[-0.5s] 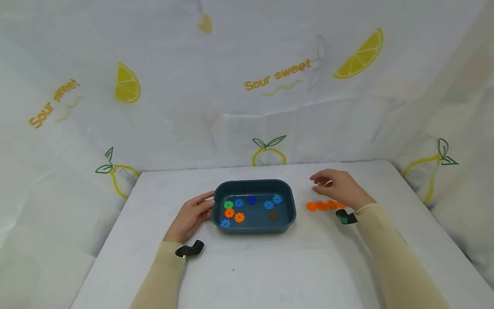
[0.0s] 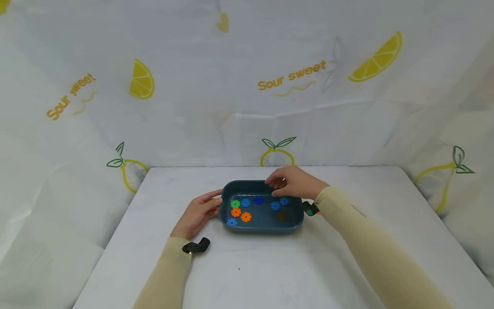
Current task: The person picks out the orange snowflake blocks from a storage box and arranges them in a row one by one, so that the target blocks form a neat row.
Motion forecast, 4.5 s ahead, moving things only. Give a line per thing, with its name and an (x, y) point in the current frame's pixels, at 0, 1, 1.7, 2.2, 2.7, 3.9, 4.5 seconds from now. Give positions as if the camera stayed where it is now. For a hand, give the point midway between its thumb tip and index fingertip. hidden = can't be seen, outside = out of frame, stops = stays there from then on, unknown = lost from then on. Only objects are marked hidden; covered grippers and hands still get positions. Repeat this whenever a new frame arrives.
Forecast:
orange snowflake block: (246, 217) (244, 216) (245, 211) (250, 199) (273, 197) (350, 199) (362, 205)
right hand: (275, 191) (248, 218) (249, 214) (254, 202) (278, 199) (355, 202) (368, 206)

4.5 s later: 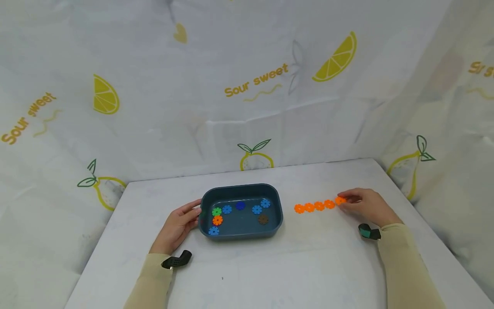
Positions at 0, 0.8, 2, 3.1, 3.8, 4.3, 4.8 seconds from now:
orange snowflake block: (217, 221) (217, 221) (217, 221) (217, 221) (216, 216) (229, 203) (274, 190)
right hand: (345, 202) (344, 203) (328, 189) (220, 216) (218, 218) (231, 205) (278, 193)

